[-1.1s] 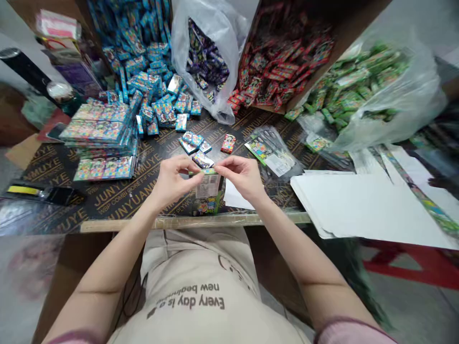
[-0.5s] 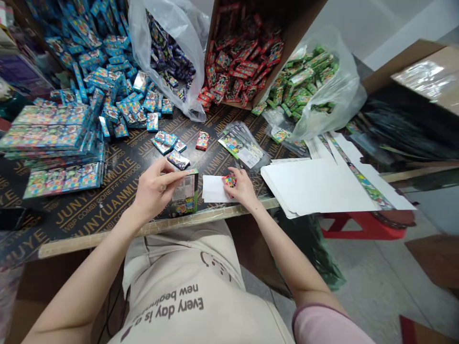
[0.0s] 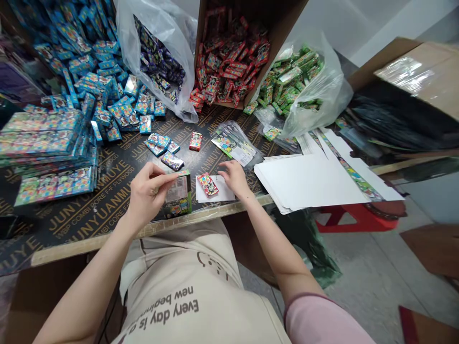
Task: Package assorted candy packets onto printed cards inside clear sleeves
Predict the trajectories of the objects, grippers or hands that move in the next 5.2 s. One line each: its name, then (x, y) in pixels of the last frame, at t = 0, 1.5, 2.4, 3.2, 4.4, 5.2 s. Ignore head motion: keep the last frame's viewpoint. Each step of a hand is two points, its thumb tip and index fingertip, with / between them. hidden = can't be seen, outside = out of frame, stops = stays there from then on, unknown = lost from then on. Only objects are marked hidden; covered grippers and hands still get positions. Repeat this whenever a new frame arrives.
clear candy sleeve with printed card: (177, 195) (177, 191) (116, 208) (141, 195) (128, 202) (136, 193)
left hand: (171, 178)/(180, 175) (172, 178)/(178, 175) (170, 185)/(168, 184) (134, 190)/(127, 171) (165, 183)/(164, 176) (161, 183)/(174, 178)
right hand: (218, 172)/(217, 167) (230, 177)/(229, 178) (162, 177)/(171, 176) (216, 177)/(217, 175) (174, 173)/(177, 156) (190, 169)/(192, 156)

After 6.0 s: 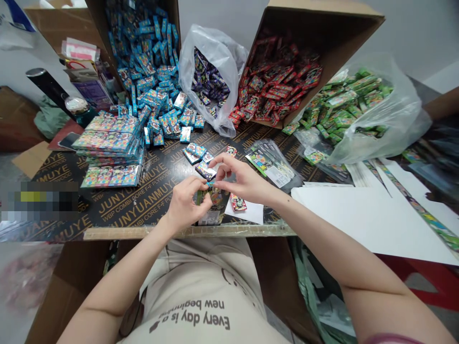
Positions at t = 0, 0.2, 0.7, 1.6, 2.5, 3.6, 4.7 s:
clear candy sleeve with printed card: (210, 204) (210, 205) (208, 201) (106, 172) stops
clear candy sleeve with printed card: hidden hidden hidden hidden (211, 179) (196, 216) (211, 200)
left hand: (208, 193)/(208, 193) (215, 190)/(207, 195) (208, 203)/(205, 196) (124, 183)/(123, 171) (217, 194)/(201, 162) (201, 200)/(205, 201) (193, 174)/(211, 180)
right hand: (215, 184)/(210, 170) (215, 184)/(208, 174) (222, 173)/(220, 168) (243, 179)/(242, 175) (223, 200)/(214, 189) (214, 191)/(213, 173) (237, 174)/(220, 176)

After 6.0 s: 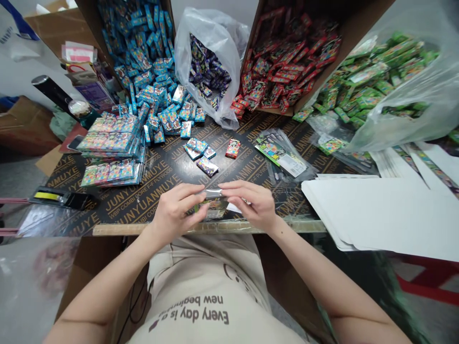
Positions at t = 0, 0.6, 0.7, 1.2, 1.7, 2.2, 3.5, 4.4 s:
clear candy sleeve with printed card: (212, 203) (171, 192) (169, 190) (169, 190) (172, 186) (179, 193) (173, 198) (180, 196)
blue candy packet: (197, 145) (197, 145) (196, 144) (182, 186) (207, 181) (211, 193) hidden hidden
purple candy packet: (207, 166) (207, 166) (207, 166) (207, 166) (207, 166) (207, 166) (202, 190) hidden
left hand: (208, 204)/(208, 201) (145, 195)/(140, 192) (143, 199)/(137, 193) (180, 179)/(184, 185) (189, 198)/(182, 168) (191, 205)/(188, 170) (202, 194)/(195, 177) (191, 205)/(182, 170)
right hand: (228, 198)/(219, 196) (199, 159)/(205, 140) (197, 152)/(200, 137) (191, 189)/(189, 183) (206, 194)/(205, 168) (212, 206)/(206, 180) (202, 204)/(198, 174) (208, 185)/(207, 163)

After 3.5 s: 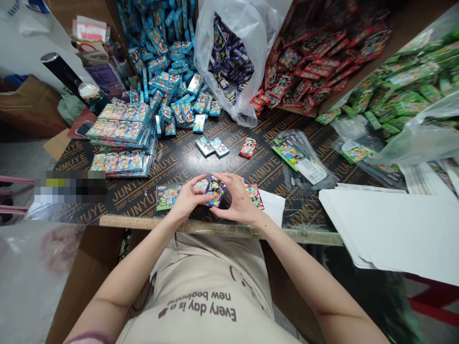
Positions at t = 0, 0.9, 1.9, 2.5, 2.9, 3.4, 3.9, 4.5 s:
clear candy sleeve with printed card: (182, 195) (189, 193) (185, 196) (194, 192) (190, 195) (188, 197) (192, 195) (191, 194)
red candy packet: (247, 147) (247, 147) (217, 194) (222, 190) hidden hidden hidden hidden
green candy packet: (356, 153) (356, 153) (356, 153) (356, 153) (356, 153) (349, 148) (229, 188) (231, 191)
left hand: (216, 195)/(207, 175) (200, 204)/(194, 167) (216, 193)/(204, 172) (202, 206)/(195, 168) (208, 204)/(207, 176) (209, 206)/(207, 181) (230, 199)/(221, 181) (219, 206)/(214, 182)
right hand: (214, 206)/(213, 174) (223, 186)/(222, 162) (220, 206)/(224, 173) (220, 205)/(230, 168) (280, 153)/(285, 140) (336, 147)/(362, 138) (222, 199)/(217, 172) (229, 204)/(236, 171)

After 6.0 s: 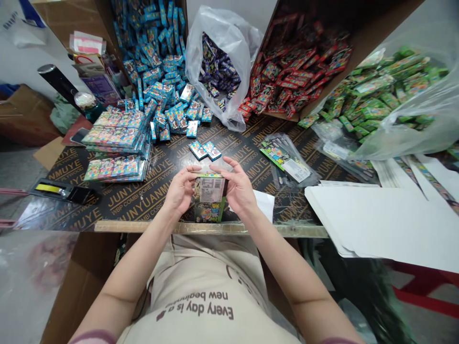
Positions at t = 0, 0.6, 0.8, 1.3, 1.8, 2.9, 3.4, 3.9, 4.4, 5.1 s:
clear candy sleeve with printed card: (209, 198) (216, 197) (219, 197) (221, 202) (202, 191) (205, 193) stops
red candy packet: (243, 200) (243, 200) (243, 200) (243, 193) (295, 190) (303, 194) stops
white sticker sheet: (261, 205) (261, 205) (261, 205) (261, 205) (253, 203) (247, 198) (243, 200) (251, 216) (249, 232) (251, 232)
left hand: (198, 176)/(200, 172) (209, 176)/(205, 173) (210, 180)/(206, 182) (205, 190)/(203, 191) (185, 172)/(188, 165) (223, 198)/(216, 201) (231, 209)/(226, 193) (228, 203)/(224, 206) (229, 211)/(219, 209) (235, 214)/(226, 211)
right hand: (221, 172)/(224, 160) (220, 174)/(221, 175) (221, 178)/(221, 181) (237, 194)/(244, 177) (260, 192)/(265, 185) (261, 211)/(265, 198) (256, 211)/(254, 198) (265, 211)/(261, 215) (268, 216)/(263, 215) (253, 214)/(253, 187)

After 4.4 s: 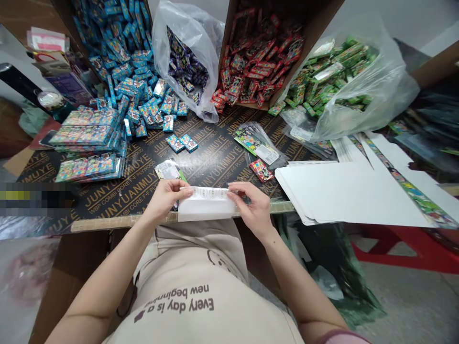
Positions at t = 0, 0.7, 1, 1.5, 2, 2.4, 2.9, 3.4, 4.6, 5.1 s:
clear candy sleeve with printed card: (171, 176) (171, 176) (171, 176) (171, 176) (171, 176) (170, 181) (106, 169) (114, 171) (119, 170) (120, 171)
red candy packet: (261, 170) (261, 170) (261, 170) (261, 170) (240, 169) (225, 175) (226, 175) (227, 176) hidden hidden
white sticker sheet: (207, 204) (207, 203) (208, 202) (225, 194) (223, 183) (206, 186) stops
left hand: (196, 191)/(190, 192) (203, 194)/(197, 194) (206, 193)/(201, 193) (213, 179)/(206, 181) (209, 172)/(210, 171) (168, 166)/(166, 162) (181, 169)/(182, 170) (189, 167)/(181, 174) (181, 172)/(182, 170) (179, 173)/(176, 173)
right hand: (232, 192)/(228, 192) (221, 193)/(219, 168) (218, 187)/(212, 166) (243, 170)/(260, 149) (242, 179)/(254, 157) (230, 165)/(255, 140) (182, 154)/(198, 118) (179, 159)/(197, 121) (194, 156)/(196, 142) (181, 161)/(186, 166)

